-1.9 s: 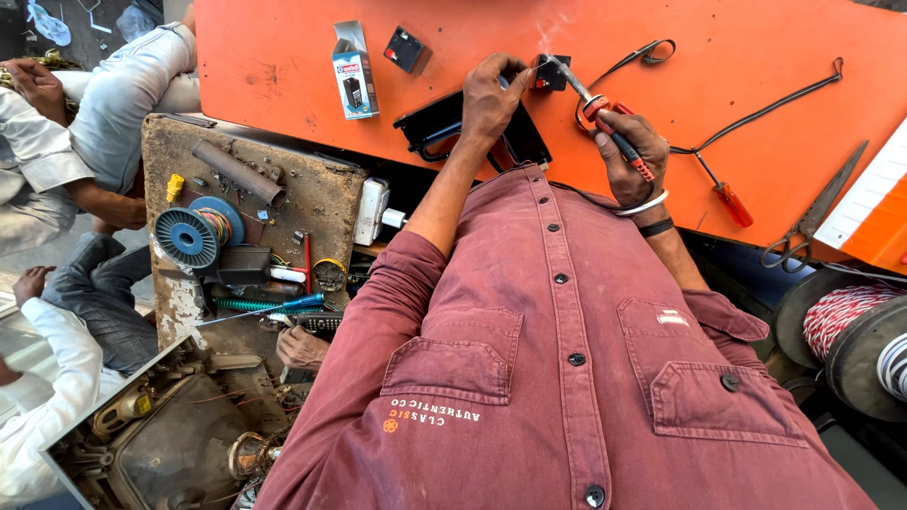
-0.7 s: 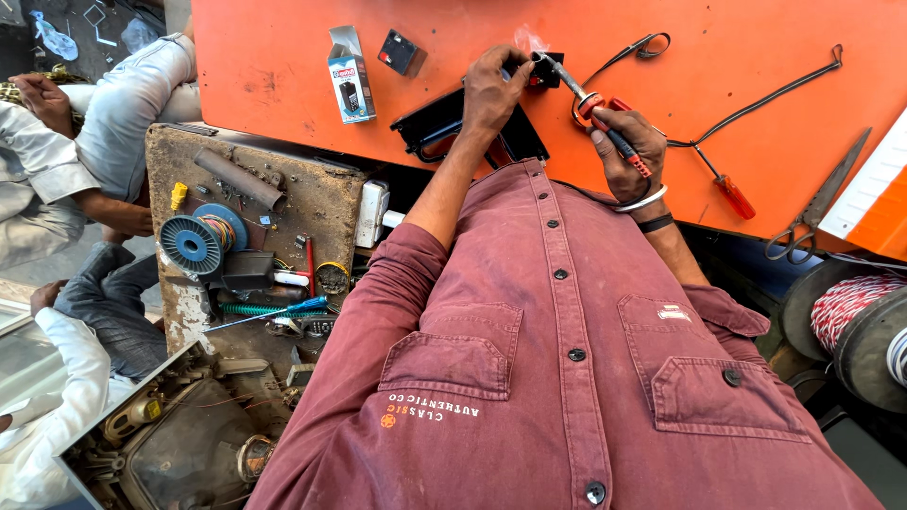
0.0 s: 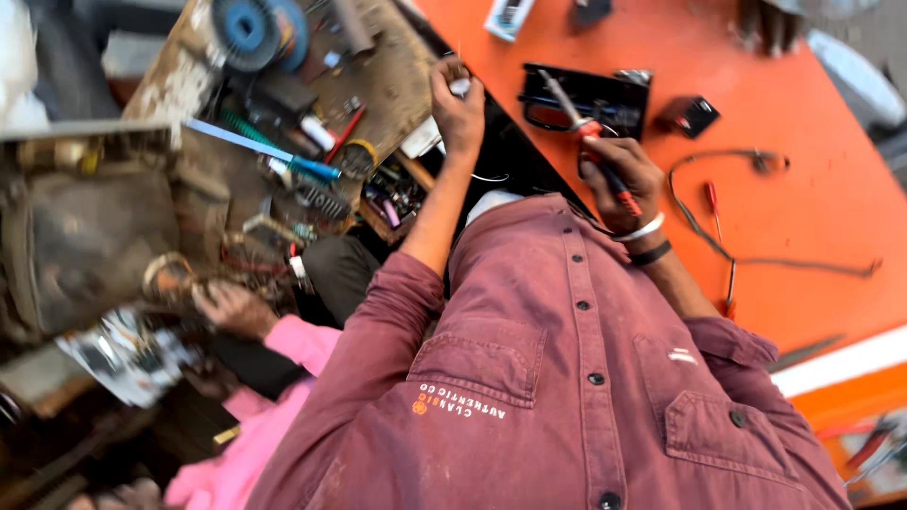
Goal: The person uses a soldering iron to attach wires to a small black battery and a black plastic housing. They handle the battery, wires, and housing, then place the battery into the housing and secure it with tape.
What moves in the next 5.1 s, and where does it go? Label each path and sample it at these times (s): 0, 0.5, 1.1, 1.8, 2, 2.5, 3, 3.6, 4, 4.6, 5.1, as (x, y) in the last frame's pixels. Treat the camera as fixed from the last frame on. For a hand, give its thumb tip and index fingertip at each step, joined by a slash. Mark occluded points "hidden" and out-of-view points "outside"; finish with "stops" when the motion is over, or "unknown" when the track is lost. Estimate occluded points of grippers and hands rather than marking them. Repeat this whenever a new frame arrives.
red and black soldering iron: (588, 130) (351, 107) (372, 100) stops
small black battery: (689, 116) (689, 116) (689, 116) (687, 128) (687, 160) (692, 183) stops
black plastic housing with wires: (587, 103) (587, 103) (587, 103) (587, 103) (589, 122) (590, 131) (584, 129) (587, 130) (590, 129) (589, 140) (593, 140)
small white solder spool: (459, 86) (383, 234) (324, 121) (344, 132) stops
left hand: (475, 78)/(459, 65) (398, 231)/(378, 217) (340, 120)/(320, 108) (560, 137)/(562, 126) (588, 157)/(590, 136) (597, 155)/(594, 147) (578, 129)/(580, 123) (595, 153)/(593, 146) (605, 161)/(604, 154) (608, 170)/(614, 161) (611, 173)/(611, 165)
right hand: (588, 163)/(589, 140) (359, 132)/(342, 114) (512, 146)/(505, 125) (667, 138)/(704, 113) (669, 168)/(706, 148) (627, 170)/(637, 155) (611, 155)/(621, 156) (604, 175)/(609, 169) (613, 176)/(621, 172) (621, 171)/(625, 161) (622, 172)/(630, 168)

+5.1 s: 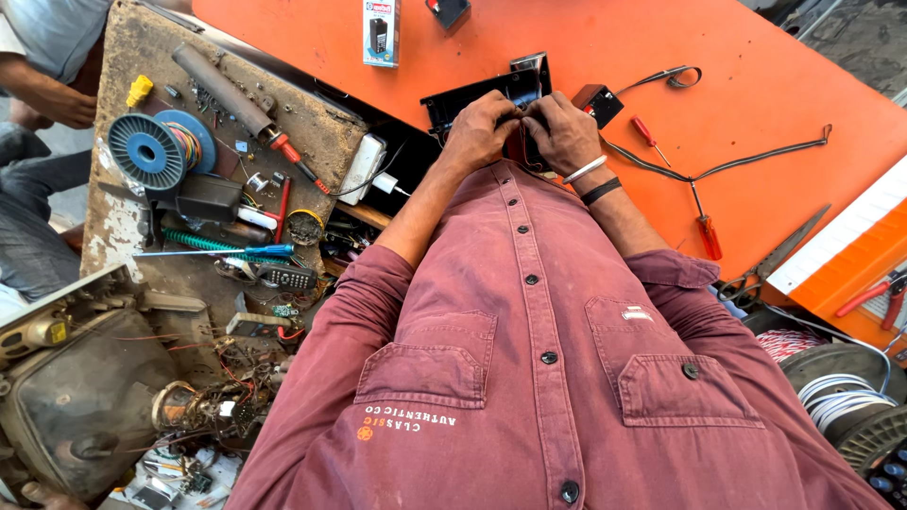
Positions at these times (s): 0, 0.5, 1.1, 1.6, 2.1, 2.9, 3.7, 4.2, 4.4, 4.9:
small black battery: (598, 106) (598, 106) (598, 106) (598, 106) (598, 106) (598, 106) (598, 106) (598, 106) (598, 106) (581, 117)
left hand: (518, 125)/(515, 117) (516, 124)/(513, 117) (516, 124)/(514, 118) (515, 122)/(515, 116) (515, 125)/(513, 119) (519, 123)/(518, 116) (519, 118)/(518, 109) (520, 121)/(517, 98) (519, 116)/(515, 105) (519, 112)/(520, 105)
right hand: (525, 120)/(532, 114) (527, 118)/(524, 128) (526, 126)/(528, 118) (534, 121)/(537, 118) (527, 126)/(524, 117) (540, 114)/(536, 116) (525, 116)/(532, 113) (559, 106)/(564, 95) (586, 121)/(634, 82) (568, 136)/(593, 99)

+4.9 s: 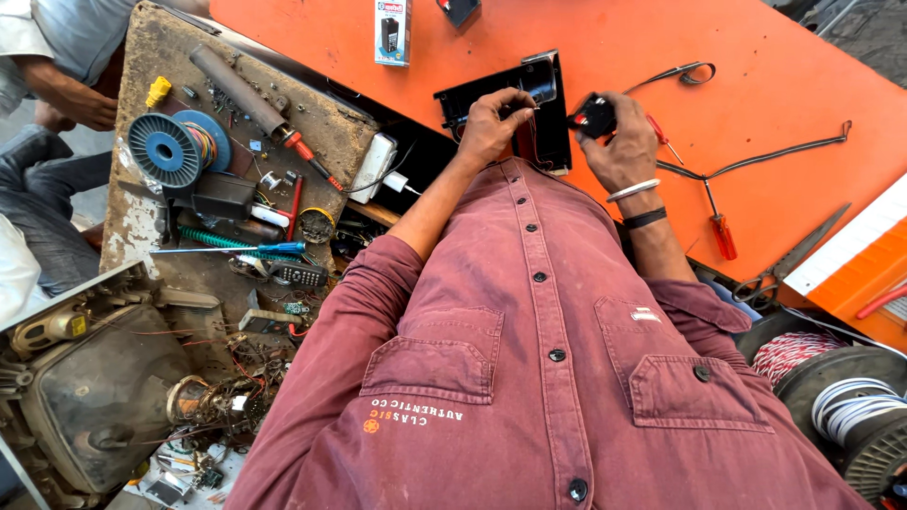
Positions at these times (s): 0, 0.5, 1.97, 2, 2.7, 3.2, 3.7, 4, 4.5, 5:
red and black soldering iron: (293, 139) (293, 139) (293, 139) (293, 139) (301, 151) (607, 104) (571, 107) (560, 130) (552, 119) (551, 120)
small black battery: (595, 116) (553, 121) hidden hidden (557, 107) stops
black plastic housing with wires: (513, 96) (504, 95) (528, 98) (531, 99) (502, 97) (491, 93) (495, 96) stops
right hand: (582, 135)/(608, 98) (543, 142)/(569, 110) (380, 131)/(351, 111) (361, 134)/(330, 119) (331, 178)/(325, 163) (686, 119)/(613, 116) (595, 135)/(599, 113) (577, 134)/(577, 123) (566, 121)/(566, 109) (566, 122)/(562, 108)

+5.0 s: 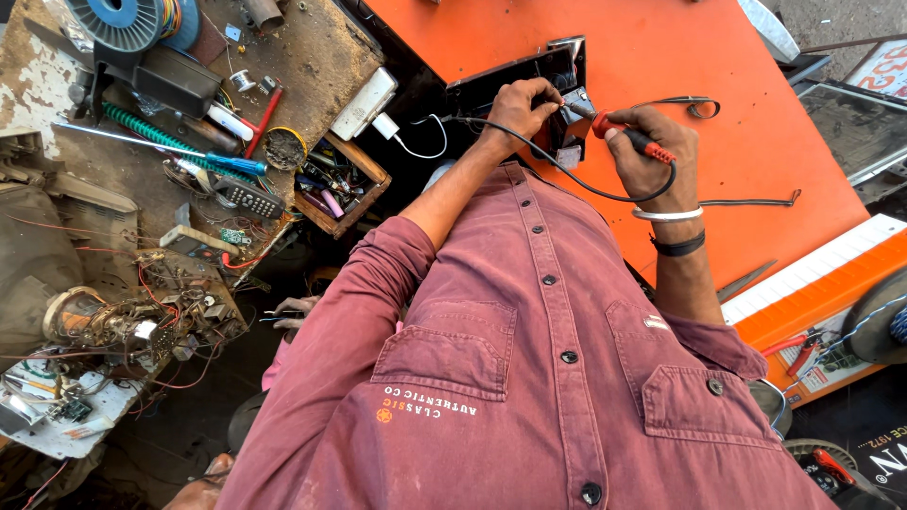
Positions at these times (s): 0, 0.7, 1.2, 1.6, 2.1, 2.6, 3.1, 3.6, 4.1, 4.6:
red and black soldering iron: (604, 126) (602, 125) (601, 128) (604, 133) (605, 131) (630, 109) (638, 114) (631, 119) stops
right hand: (612, 132)/(612, 117) (609, 131)/(609, 116) (607, 136)/(612, 120) (609, 138)/(612, 124) (611, 140)/(614, 126) (633, 126)/(642, 109) (641, 129)/(650, 112) (632, 133)/(643, 117) stops

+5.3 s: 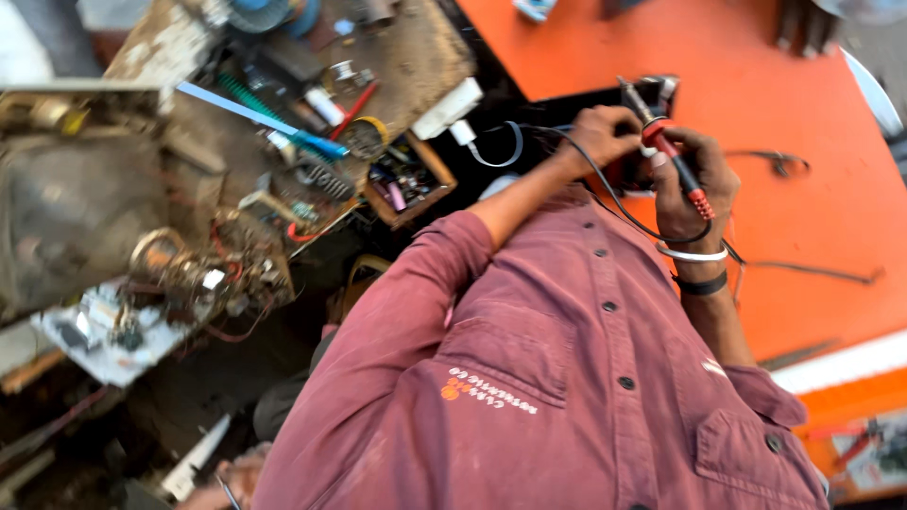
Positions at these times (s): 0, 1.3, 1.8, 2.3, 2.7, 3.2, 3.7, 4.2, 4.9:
red and black soldering iron: (656, 132) (404, 42) stops
small black battery: hidden (630, 119) (657, 140) (663, 143) (659, 151) (657, 168) (661, 173) (658, 178) (658, 182)
black plastic housing with wires: (609, 111) (584, 137) (633, 128) (637, 132) (639, 136) (630, 128) (632, 128) (635, 129) (627, 133)
left hand: (639, 140)/(639, 131) (615, 148)/(614, 135) (622, 139)/(624, 133) (635, 134)/(647, 116) (654, 131)/(650, 135) (655, 143)/(652, 143) (662, 145)/(656, 146) (665, 154)/(660, 153) (656, 159)/(651, 158)
right hand: (658, 154)/(665, 131) (642, 98)/(646, 85) (647, 147)/(665, 136) (666, 139)/(671, 138) (670, 150)/(696, 136) (648, 192)/(680, 155) (679, 164)/(681, 158) (672, 160)/(668, 165) (646, 197)/(673, 177)

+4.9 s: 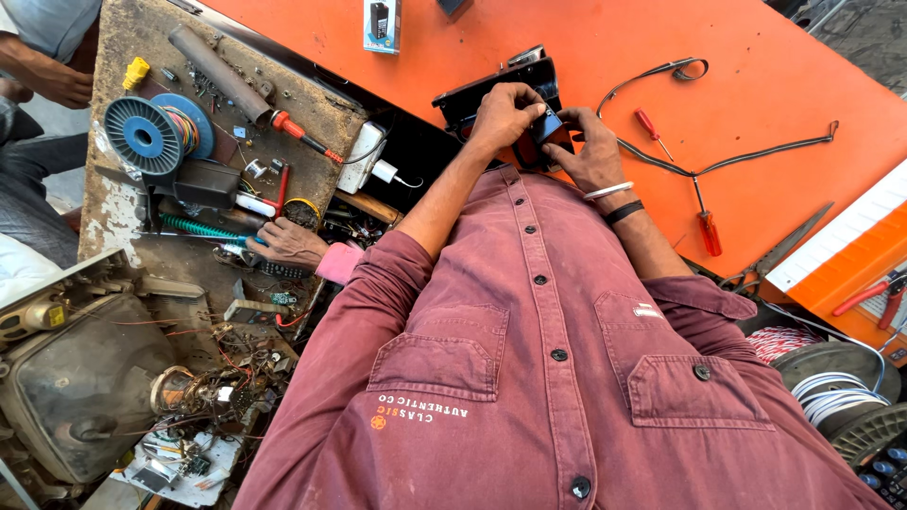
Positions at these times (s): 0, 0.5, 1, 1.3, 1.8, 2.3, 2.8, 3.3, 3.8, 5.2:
red and black soldering iron: (281, 120) (281, 120) (281, 120) (281, 115) (420, 54) (593, 139) (575, 146) (572, 145) (577, 144) (417, 110)
black plastic housing with wires: (503, 96) (495, 93) (523, 88) (522, 68) (499, 94) (504, 98) (500, 94) (500, 93) (502, 94) (499, 85)
left hand: (542, 107)/(539, 107) (537, 106)/(533, 102) (544, 115)/(539, 110) (540, 124)/(537, 119) (559, 103)/(556, 100) (547, 102)/(542, 97) (545, 103)/(541, 102) (546, 102)/(541, 103) (544, 104)/(542, 105) (552, 92)/(551, 86)
right hand: (545, 148)/(561, 117) (561, 124)/(562, 93) (323, 131)/(287, 127) (306, 128)/(286, 128) (456, 80)/(455, 29) (608, 153)/(608, 139) (582, 165)/(583, 146) (579, 167)/(580, 147) (586, 164)/(584, 144) (445, 129)/(432, 107)

